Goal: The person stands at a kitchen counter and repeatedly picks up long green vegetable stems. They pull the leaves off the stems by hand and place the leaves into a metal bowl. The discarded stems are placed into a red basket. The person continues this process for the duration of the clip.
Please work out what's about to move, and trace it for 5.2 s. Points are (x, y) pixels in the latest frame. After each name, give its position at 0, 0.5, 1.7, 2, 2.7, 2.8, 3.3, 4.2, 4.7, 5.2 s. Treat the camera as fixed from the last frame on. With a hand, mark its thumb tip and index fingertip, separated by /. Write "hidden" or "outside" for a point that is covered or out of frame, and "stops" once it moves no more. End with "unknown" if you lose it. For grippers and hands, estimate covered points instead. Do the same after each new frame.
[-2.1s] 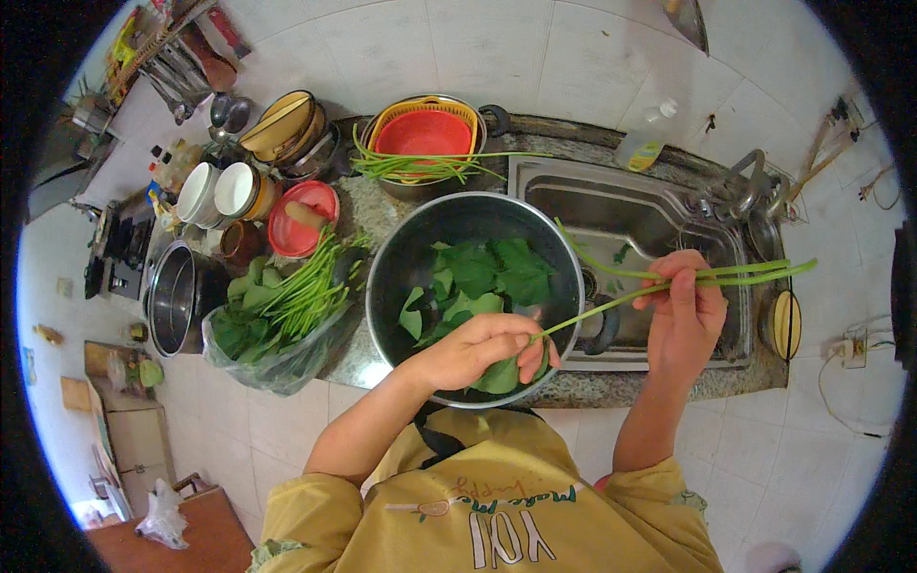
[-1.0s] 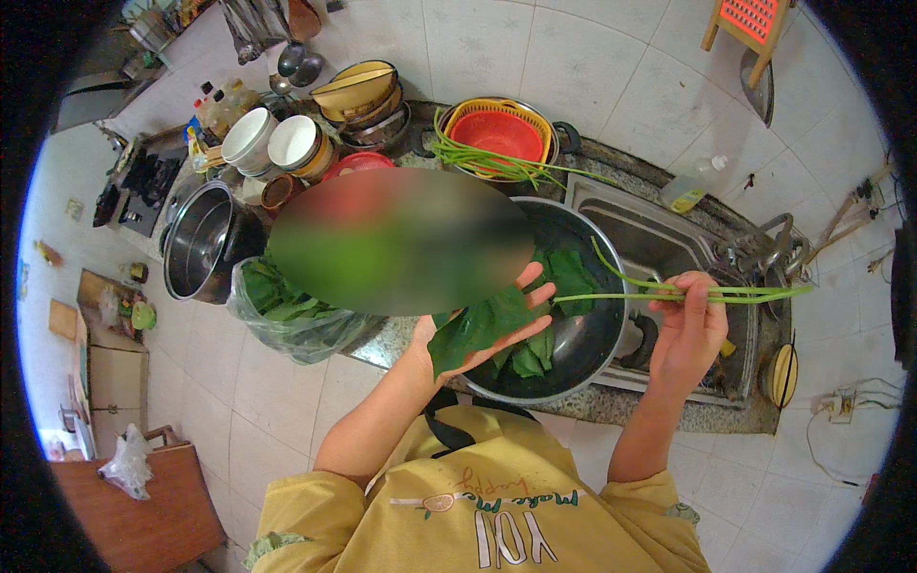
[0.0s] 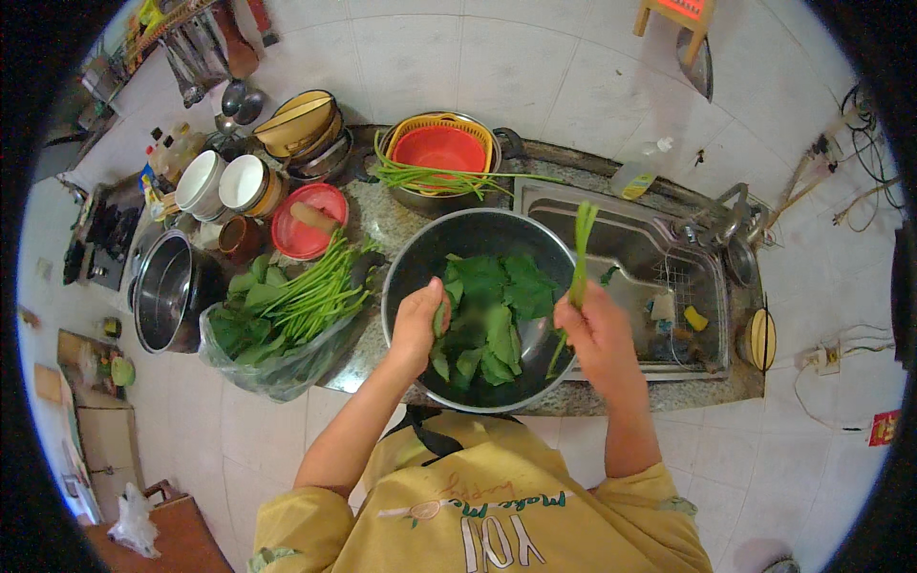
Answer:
pair of long green stems: (577, 286) (573, 217) (446, 177) hidden hidden hidden hidden hidden hidden hidden
green leaf: (438, 329) (439, 355) hidden hidden hidden hidden hidden hidden hidden hidden
leafy green vegetable stem: hidden hidden hidden hidden (400, 293) (419, 295) (527, 298) (521, 299) (529, 305) (530, 303)
left hand: (441, 282)/(448, 306) (444, 326)/(452, 295) (297, 324)/(299, 314) (296, 287)/(298, 282) (381, 312)/(391, 285) (400, 318)/(408, 280) (404, 313)/(427, 298) (443, 327)/(448, 313) (465, 333)/(463, 299) (453, 302)/(453, 292)
right hand: (561, 309)/(567, 306) (585, 225)/(571, 216) (449, 179)/(445, 163) (433, 229)/(430, 220) (408, 306)/(401, 276) (421, 299)/(417, 274) (546, 282)/(544, 284) (494, 350)/(495, 294) (495, 343)/(502, 316) (495, 340)/(500, 320)

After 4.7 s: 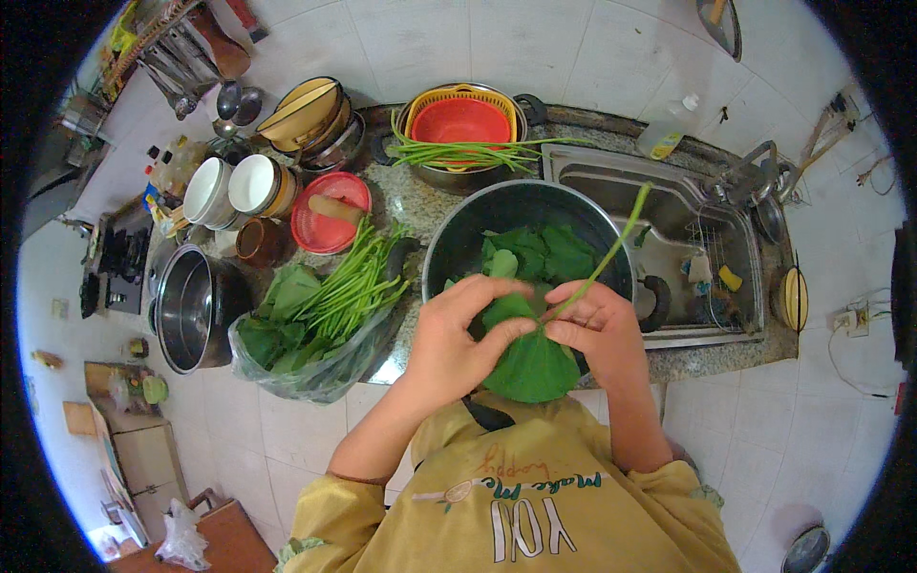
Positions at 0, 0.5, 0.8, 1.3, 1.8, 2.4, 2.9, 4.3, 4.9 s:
leafy green vegetable stem: (585, 285) (584, 283) (587, 284) (618, 278) (625, 279) (604, 286) (599, 283) (578, 307) (586, 341)
left hand: (521, 322)/(516, 286) (503, 289)/(501, 278) (537, 330)/(522, 314) (537, 348)/(542, 323) (466, 295)/(471, 290) (535, 319)/(537, 309) (525, 313)/(534, 308) (530, 299)/(534, 288) (576, 354)/(580, 340)
right hand: (552, 327)/(555, 297) (552, 326)/(554, 303) (551, 317)/(552, 302) (605, 277)/(594, 272) (604, 282)/(597, 277) (583, 293)/(576, 285) (583, 289)/(575, 283) (625, 328)/(622, 317) (598, 349)/(602, 340)

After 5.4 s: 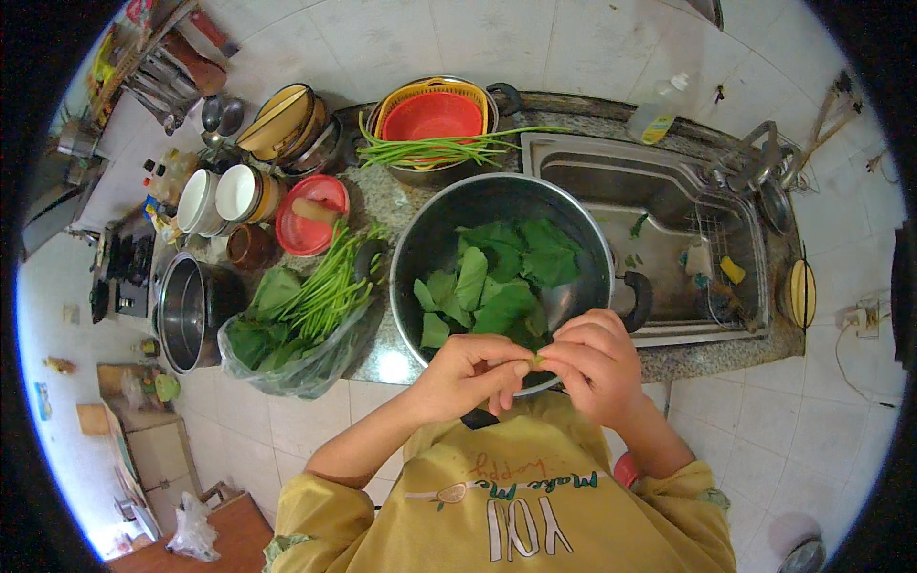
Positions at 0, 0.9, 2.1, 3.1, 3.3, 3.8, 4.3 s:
leafy green vegetable stem: (534, 362) (549, 333) (479, 246) hidden hidden hidden hidden
leafy green vegetable stem: hidden hidden hidden hidden hidden (395, 288) (516, 254)
left hand: (523, 368)/(532, 372) (538, 351)/(543, 338) (339, 293)/(346, 288) (315, 327)/(317, 317) (320, 315)/(321, 304) (385, 311)/(384, 284) (381, 344)/(386, 287)
right hand: (548, 368)/(550, 354) (558, 321)/(572, 309) (509, 246)/(503, 236) (407, 230)/(404, 223) (426, 268)/(419, 261) (422, 290)/(409, 274) (571, 224)/(553, 222)

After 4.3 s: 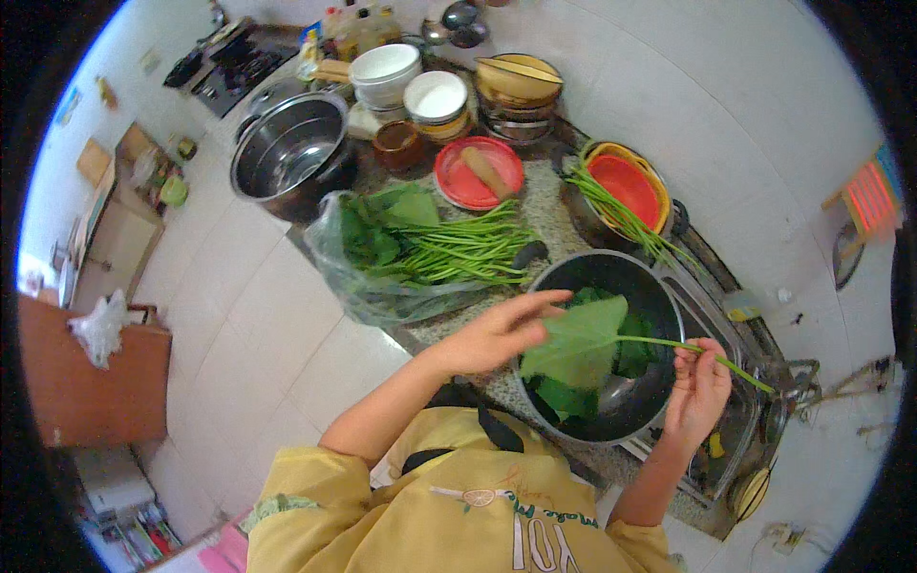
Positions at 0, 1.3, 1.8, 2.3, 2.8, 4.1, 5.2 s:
leafy green vegetable stem: (662, 342) (697, 380) (691, 381) (682, 383) (699, 392) (723, 433) (727, 434)
left hand: (549, 339)/(566, 295) (607, 378)/(608, 368) (608, 389)/(612, 337) (593, 320)/(598, 332) (608, 330)/(616, 339) (604, 315)/(620, 289) (648, 408)/(667, 364)
right hand: (710, 350)/(699, 341) (697, 382)/(693, 383) (695, 381)/(691, 379) (691, 379)/(687, 377) (705, 392)/(700, 390) (735, 439)/(733, 434) (738, 443)/(742, 424)

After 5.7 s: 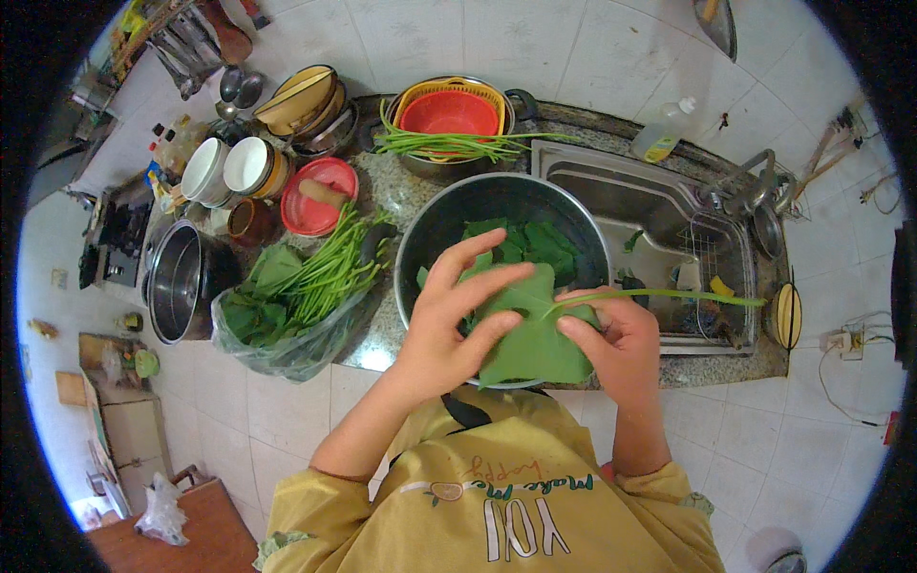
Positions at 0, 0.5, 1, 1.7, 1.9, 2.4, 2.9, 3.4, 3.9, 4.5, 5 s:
leafy green vegetable stem: (638, 292) (593, 222) (472, 204) (631, 256) (688, 282) (652, 253) (641, 252) (628, 257) (604, 268) (560, 281) (474, 276)
left hand: (505, 310)/(522, 264) (497, 289)/(498, 282) (480, 263)/(477, 254) (533, 322)/(543, 301) (466, 310)/(465, 303) (533, 325)/(532, 286) (472, 274)/(486, 271) (522, 316)/(522, 303) (491, 301)/(496, 295) (475, 276)/(481, 264) (412, 259)/(417, 255)
right hand: (563, 324)/(562, 304) (594, 308)/(600, 286) (516, 350)/(514, 320) (574, 273)/(570, 262) (656, 268)/(645, 265) (616, 265)/(600, 264) (593, 266)/(577, 269) (575, 275)/(559, 276) (643, 252)/(625, 242) (549, 300)/(535, 282) (526, 299)/(513, 280)

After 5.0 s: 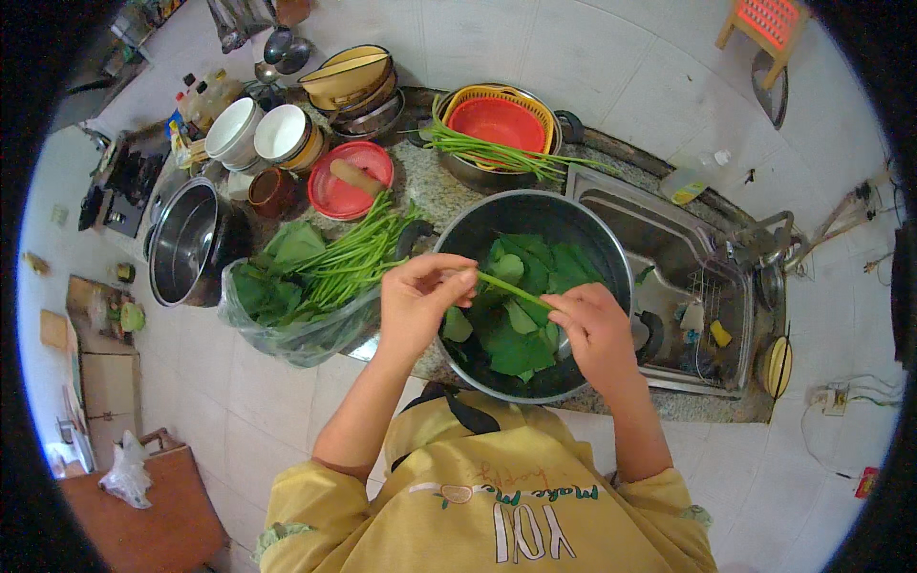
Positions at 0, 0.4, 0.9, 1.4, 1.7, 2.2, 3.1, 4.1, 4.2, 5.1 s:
leafy green vegetable stem: (516, 291) (512, 153) (507, 150) hidden hidden hidden hidden hidden hidden hidden
leafy green vegetable stem: hidden hidden hidden (314, 247) (321, 219) (500, 278) (520, 322) (520, 326) (518, 327) (533, 328)
left hand: (458, 264)/(462, 261) (366, 280)/(380, 296) (319, 316)/(327, 324) (318, 256)/(320, 250) (315, 240)/(324, 233) (432, 341)/(448, 274) (453, 303)/(460, 299) (496, 345)/(495, 299) (495, 343)/(493, 297) (469, 298)/(496, 291)
right hand: (559, 320)/(551, 301) (533, 175)/(532, 167) (514, 155)/(510, 142) (496, 228)/(495, 222) (494, 266)/(488, 256) (511, 266)/(498, 271) (531, 360)/(526, 294) (541, 346)/(526, 310) (541, 346)/(526, 310) (557, 340)/(545, 304)

